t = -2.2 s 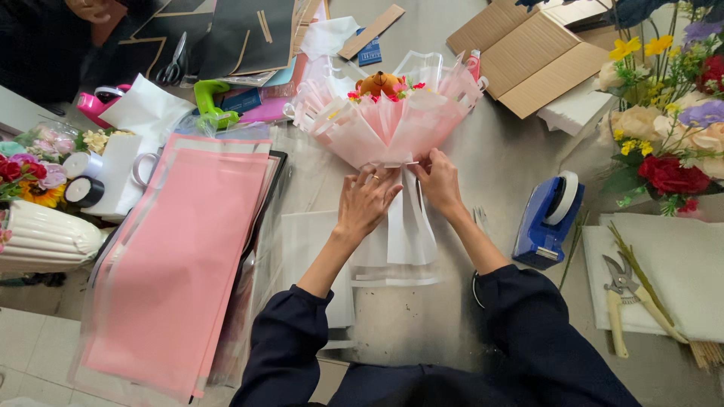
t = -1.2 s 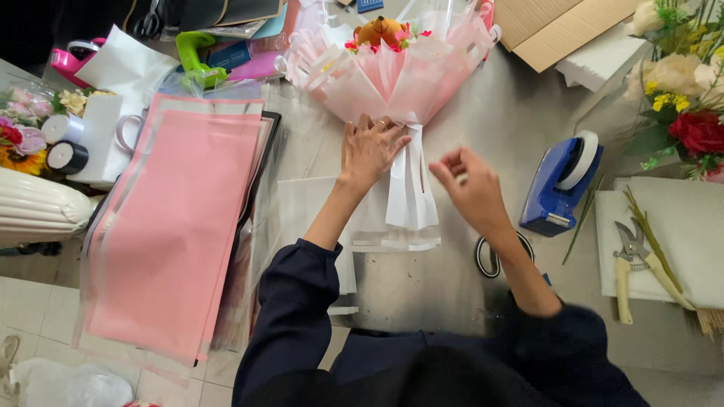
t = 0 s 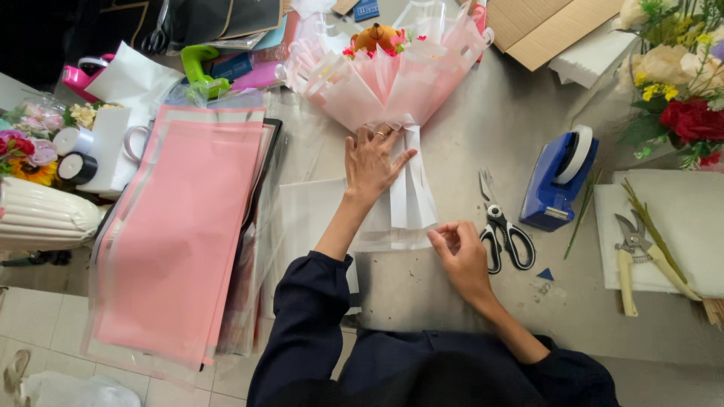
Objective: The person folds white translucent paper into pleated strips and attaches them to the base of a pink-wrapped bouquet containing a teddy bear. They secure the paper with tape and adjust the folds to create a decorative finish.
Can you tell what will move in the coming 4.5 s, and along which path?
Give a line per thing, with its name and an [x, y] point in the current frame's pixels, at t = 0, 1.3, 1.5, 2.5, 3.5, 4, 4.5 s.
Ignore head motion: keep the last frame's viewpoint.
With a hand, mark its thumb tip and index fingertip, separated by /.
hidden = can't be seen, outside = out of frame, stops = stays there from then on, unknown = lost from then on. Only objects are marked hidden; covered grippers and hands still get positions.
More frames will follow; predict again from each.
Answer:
left hand: [416, 150]/[399, 137] [421, 166]/[402, 127] [422, 162]/[403, 129] [415, 158]/[399, 126] [413, 154]/[394, 129] stops
right hand: [427, 234]/[441, 233] [401, 131]/[423, 123] [401, 145]/[424, 130] [590, 201]/[605, 204] [567, 210]/[563, 219] [533, 232]/[525, 233] [422, 134]/[425, 98]

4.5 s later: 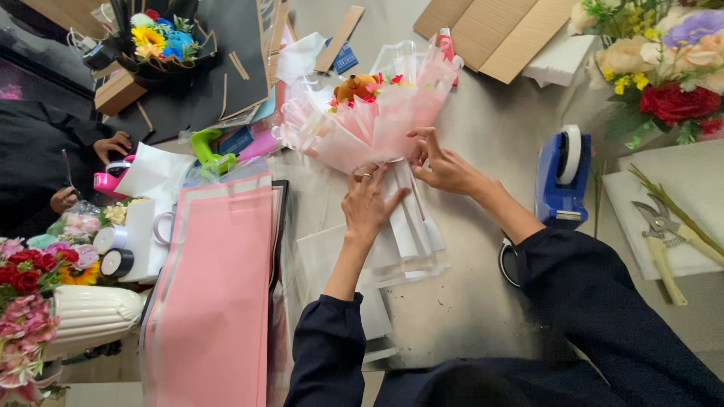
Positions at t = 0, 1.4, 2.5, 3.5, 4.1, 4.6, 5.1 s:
pink-wrapped teddy bear bouquet: [368, 122] [362, 124] [368, 120] [363, 123] [377, 144] stops
pleated white translucent paper: [407, 224] [402, 225] [405, 221] [411, 219] [438, 240] [431, 242] [432, 236]
left hand: [409, 191]/[387, 166] [399, 188]/[385, 167] [390, 180]/[385, 167] [379, 178]/[381, 171] [408, 203]/[405, 193] [408, 201]/[398, 188] [397, 192]/[399, 178]
right hand: [415, 169]/[410, 137] [400, 161]/[415, 139] [413, 157]/[426, 142] [418, 161]/[420, 160] [417, 188]/[412, 165] [405, 175]/[407, 160] [575, 203]/[569, 204]

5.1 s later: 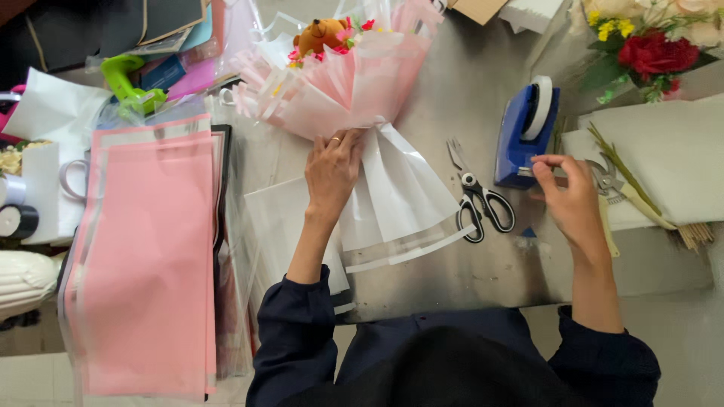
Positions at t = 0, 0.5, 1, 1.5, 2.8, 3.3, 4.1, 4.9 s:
pleated white translucent paper: [394, 194] [397, 196] [395, 194] [395, 203] [379, 208] [379, 206] [378, 205] [383, 193]
left hand: [358, 145]/[360, 129] [369, 149]/[367, 131] [368, 148]/[366, 128] [367, 154]/[363, 132] [358, 149]/[356, 132] [362, 152]/[356, 129] [360, 153]/[347, 128] [317, 175]/[309, 170]
right hand: [539, 162]/[532, 163] [543, 168]/[541, 181] [523, 204]/[531, 206] [378, 153]/[375, 127] [366, 122]/[368, 123] [366, 138]/[367, 141] [364, 142]/[359, 138] [429, 134]/[430, 116]

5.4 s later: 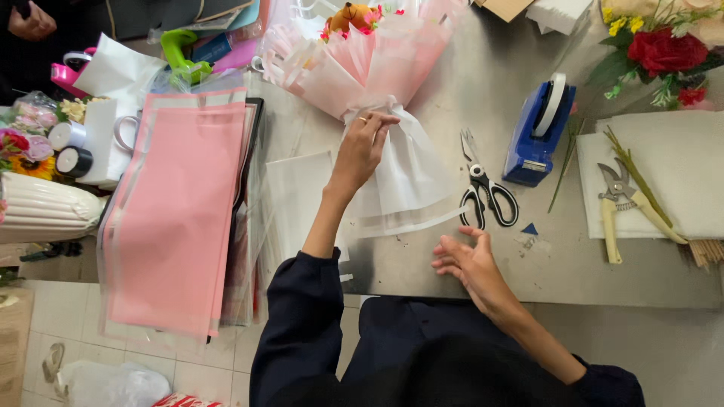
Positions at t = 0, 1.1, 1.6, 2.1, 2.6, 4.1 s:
pleated white translucent paper: [403, 179] [389, 182] [393, 185] [395, 188] [393, 186] [387, 187]
left hand: [386, 127]/[399, 120] [388, 122]/[403, 109] [403, 131]/[400, 110] [405, 133]/[400, 103] [406, 132]/[400, 103] [410, 172]/[401, 112]
right hand: [444, 238]/[462, 229] [420, 223]/[426, 227] [446, 176]/[455, 178] [395, 149]/[413, 141] [405, 172]/[424, 166] [410, 223]/[414, 229]

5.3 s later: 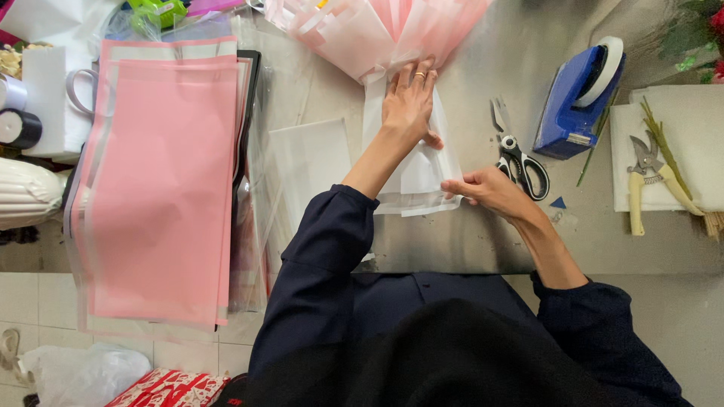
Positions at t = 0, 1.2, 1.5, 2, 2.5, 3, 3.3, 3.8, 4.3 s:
pink-wrapped teddy bear bouquet: [382, 29] [381, 28] [392, 13] [384, 13] [380, 16] [377, 29] [374, 54] [374, 68] [373, 61]
pleated white translucent paper: [414, 163] [420, 162] [423, 152] [411, 146] [411, 149] [412, 153] [410, 153] [414, 152] [416, 149]
left hand: [439, 150]/[432, 69] [444, 149]/[431, 69] [455, 100]/[448, 69] [415, 98]/[423, 86] [421, 106]/[422, 82] [425, 109]/[421, 79] [418, 117]/[418, 82] stops
right hand: [443, 185]/[446, 203] [455, 215]/[473, 230] [432, 195]/[447, 204] [413, 165]/[431, 164] [430, 173]/[428, 163] [419, 139]/[424, 150] [422, 160]/[426, 164] [422, 171]/[434, 180] [427, 189]/[449, 209]

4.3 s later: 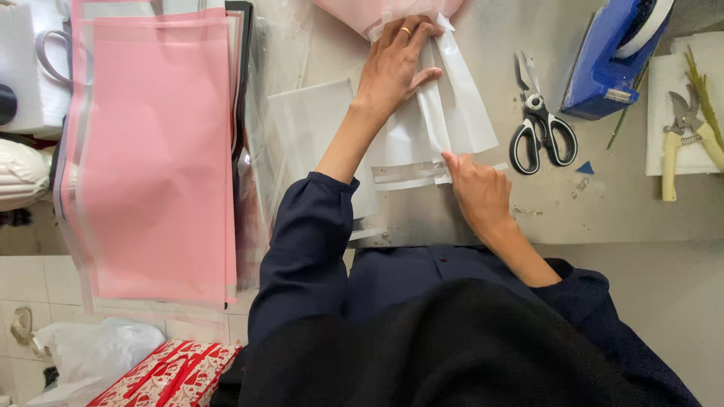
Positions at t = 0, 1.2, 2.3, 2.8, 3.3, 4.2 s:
pink-wrapped teddy bear bouquet: [385, 11] outside outside stops
pleated white translucent paper: [432, 115] [437, 108] [461, 112] stops
white translucent paper sheet: [310, 130] hidden [321, 162] [247, 161] [327, 193] [367, 133]
white translucent paper sheet: hidden hidden hidden [215, 109] [224, 131] [224, 131]
left hand: [437, 75]/[435, 35] [413, 20]/[334, 17] [294, 133]/[276, 146] [230, 169]/[232, 147] [289, 207]/[279, 199] [312, 120]/[308, 143]
right hand: [444, 160]/[468, 181] [456, 19]/[455, 18] [543, 107]/[531, 103] [561, 97]/[541, 92] [382, 161]/[382, 153] [398, 65]/[430, 65]

